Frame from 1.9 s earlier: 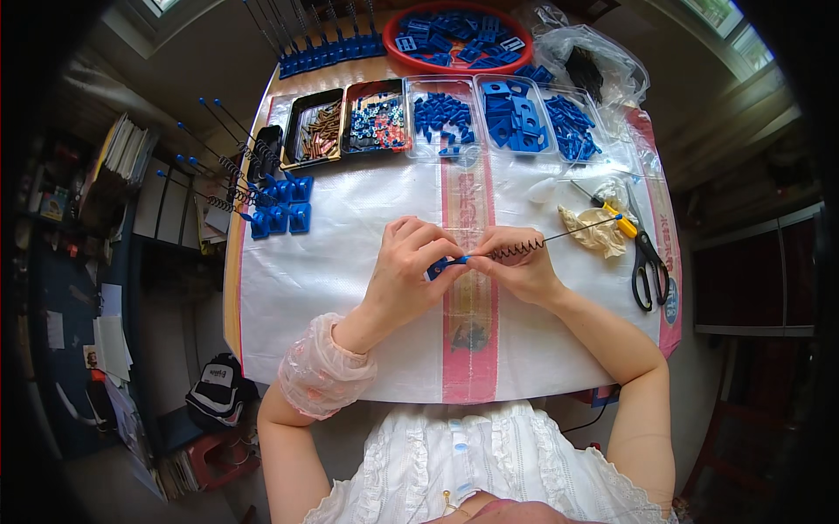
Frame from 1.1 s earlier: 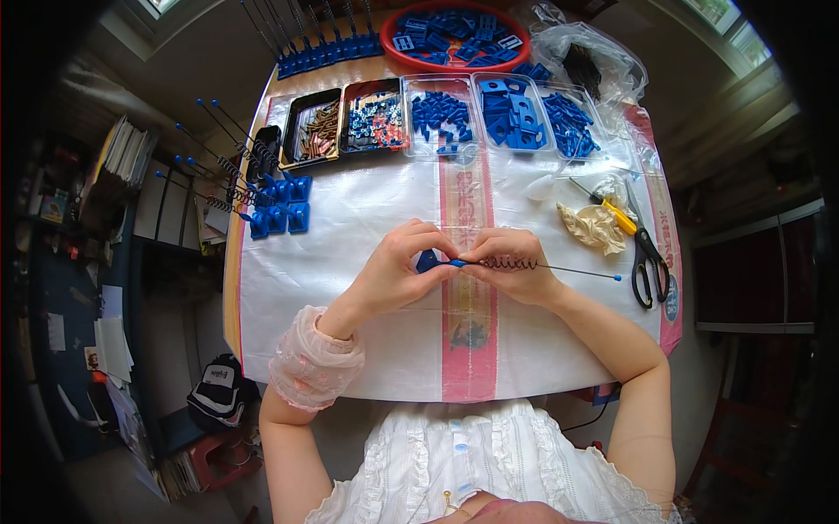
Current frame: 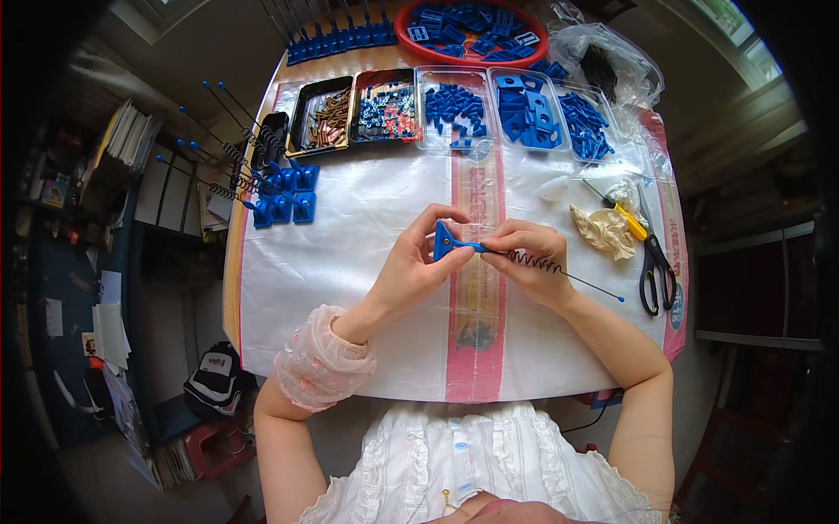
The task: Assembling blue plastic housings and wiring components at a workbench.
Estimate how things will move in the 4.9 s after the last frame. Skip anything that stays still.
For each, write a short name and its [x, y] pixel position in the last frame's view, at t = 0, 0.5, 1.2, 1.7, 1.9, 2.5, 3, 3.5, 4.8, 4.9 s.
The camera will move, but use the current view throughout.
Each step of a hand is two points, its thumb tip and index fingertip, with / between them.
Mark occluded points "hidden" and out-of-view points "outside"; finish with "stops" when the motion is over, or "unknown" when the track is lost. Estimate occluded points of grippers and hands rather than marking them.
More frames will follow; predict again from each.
blue plastic antenna base: [444, 241] [444, 239] [445, 236] [448, 226] [447, 225] [446, 229] [444, 229] [457, 214] [431, 202] [430, 205]
black coiled antenna rod with blue ends: [544, 263] [544, 261] [542, 273] [542, 272] [540, 273] [535, 290] [537, 283] [540, 283] [504, 266] [508, 265]
left hand: [473, 254]/[467, 228] [471, 252]/[463, 221] [472, 251]/[470, 224] [469, 245]/[477, 236] [470, 243]/[477, 234] [471, 250]/[477, 239] [466, 253]/[474, 239] [451, 227]/[473, 221] stops
right hand: [485, 257]/[483, 244] [488, 256]/[484, 244] [488, 256]/[484, 245] [487, 251]/[485, 241] [486, 252]/[484, 240] [486, 258]/[493, 254] [483, 255]/[490, 252] [492, 247]/[498, 242] [490, 239]/[481, 235] [486, 254]/[480, 249]

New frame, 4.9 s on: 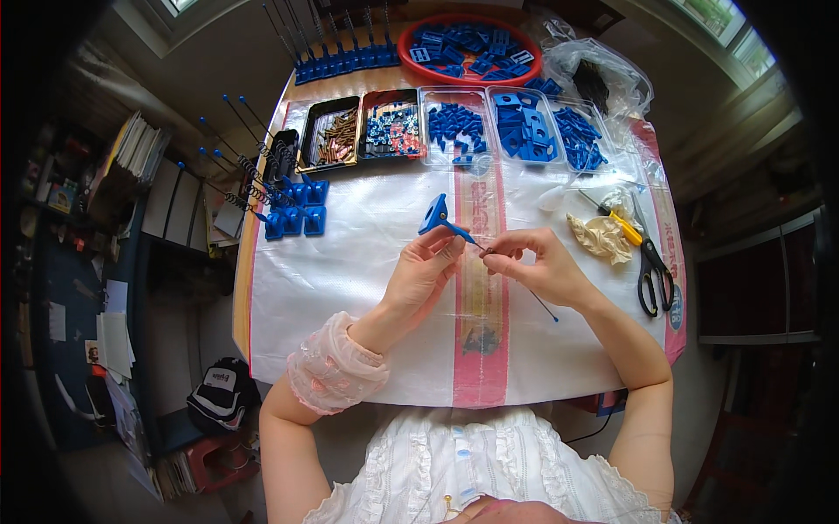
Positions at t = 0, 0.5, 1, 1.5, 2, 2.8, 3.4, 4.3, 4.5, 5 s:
blue plastic antenna base: [437, 216] [491, 251] [486, 313] [472, 298] [474, 286] [468, 283] [468, 284] [476, 288] stops
black coiled antenna rod with blue ends: [511, 271] [574, 257] [562, 271] [534, 217] [526, 194] [523, 192] [524, 194] [531, 198] [531, 201] [536, 204]
left hand: [458, 241]/[464, 228] [488, 283]/[494, 227] [494, 292]/[506, 301] [477, 270]/[491, 282] [481, 258]/[493, 279] [473, 253]/[488, 280] [475, 251]/[489, 279] [484, 259]/[495, 270] [482, 261]/[497, 275] [487, 265]/[498, 276]
right hand: [490, 261]/[485, 257] [562, 263]/[566, 256] [555, 285]/[558, 275] [557, 259]/[564, 250] [508, 248]/[498, 243] [498, 239]/[489, 237] [495, 244]/[487, 242] [501, 247]/[501, 250] [501, 251]/[503, 253] [500, 257]/[500, 256]

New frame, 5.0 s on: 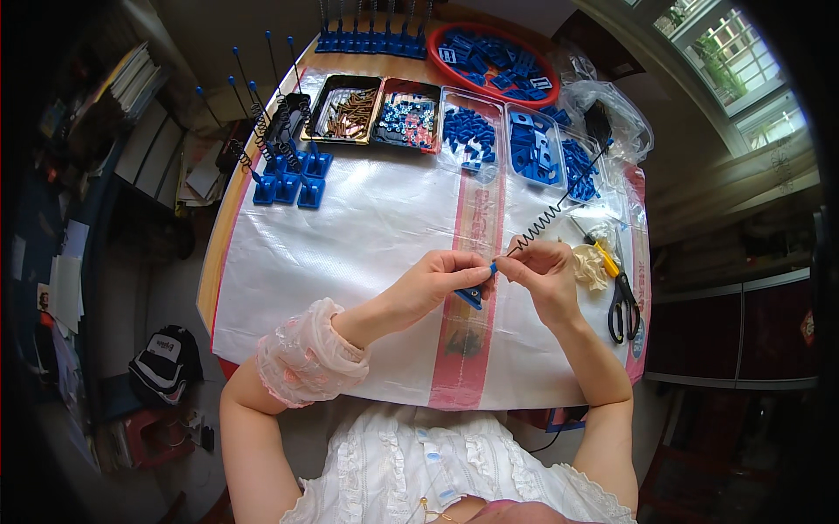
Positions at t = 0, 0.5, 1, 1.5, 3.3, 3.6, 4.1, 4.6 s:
blue plastic antenna base: [471, 295] [465, 294] [462, 294] [462, 295] [461, 287] [463, 294] [459, 299] [456, 266]
black coiled antenna rod with blue ends: [543, 221] [543, 229] [540, 231] [536, 228] [556, 243] [552, 237] [549, 238] [556, 248]
left hand: [488, 271]/[494, 283] [484, 274]/[488, 284] [481, 273]/[487, 283] [480, 271]/[488, 281] [485, 274]/[491, 283] [485, 272]/[492, 284] [482, 275]/[486, 292] [483, 270]/[484, 269]

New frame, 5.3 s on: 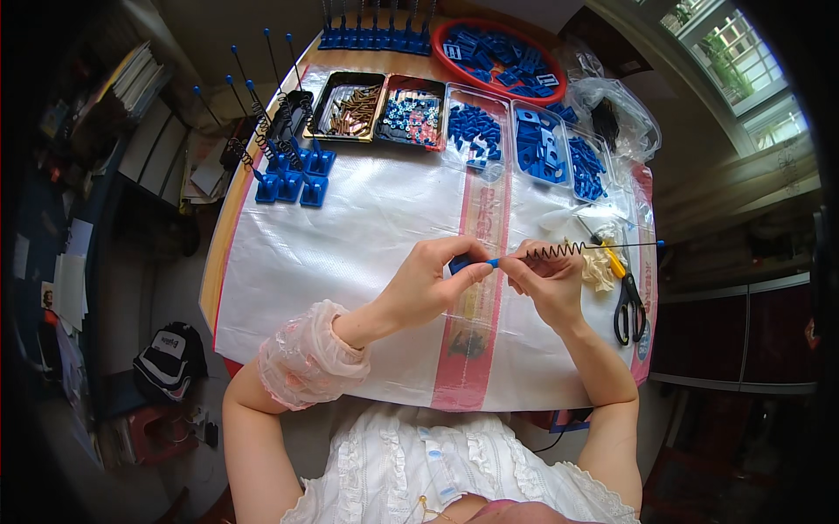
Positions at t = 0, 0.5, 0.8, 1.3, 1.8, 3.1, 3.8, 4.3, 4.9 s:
blue plastic antenna base: [460, 266] [463, 275] [467, 290] [466, 277] [463, 276] [461, 270] [460, 271] [464, 273] [473, 266]
black coiled antenna rod with blue ends: [561, 250] [564, 245] [565, 241] [568, 236] [568, 231] [566, 231] [562, 237] [567, 232] [581, 226]
left hand: [488, 272]/[488, 268] [491, 274]/[494, 277] [490, 276]/[497, 284] [493, 273]/[497, 276] [490, 273]/[494, 276] [488, 270]/[489, 272] [485, 273]/[488, 271] [487, 273]/[490, 272] [481, 261]/[488, 254]
right hand: [503, 266]/[502, 266] [503, 275]/[499, 260] [505, 278]/[504, 263] [508, 269]/[509, 257] [510, 266]/[508, 255] [517, 250]/[512, 253] [510, 256]/[508, 256] [514, 253]/[513, 254] [529, 243]/[525, 247]

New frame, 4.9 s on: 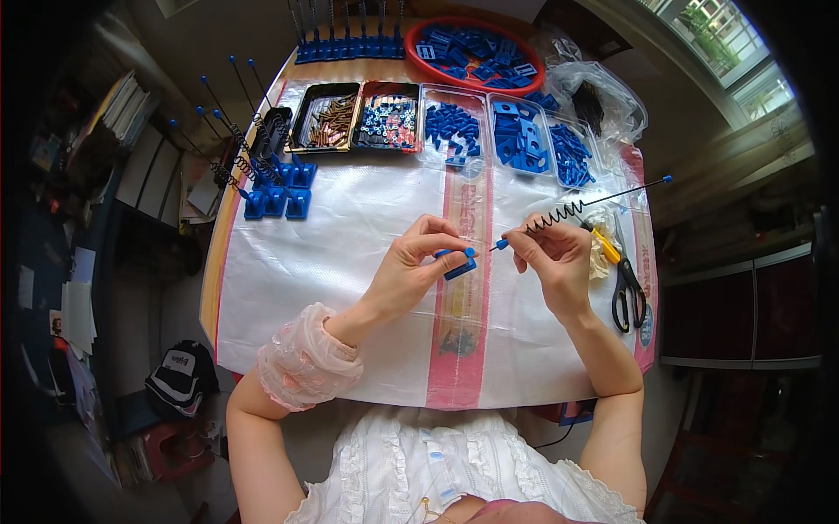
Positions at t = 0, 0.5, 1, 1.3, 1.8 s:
blue plastic antenna base: [456, 263] [443, 253] stops
black coiled antenna rod with blue ends: [561, 214] [547, 207] [539, 207] [531, 212] [530, 235]
left hand: [464, 258]/[471, 251] [452, 253]/[460, 241] [440, 257]/[451, 233] [451, 245]/[456, 234] [463, 267]/[465, 252]
right hand: [509, 236]/[506, 240] [501, 235]/[500, 245] [497, 237]/[495, 245] [491, 244]/[486, 247] [479, 257]/[470, 251]

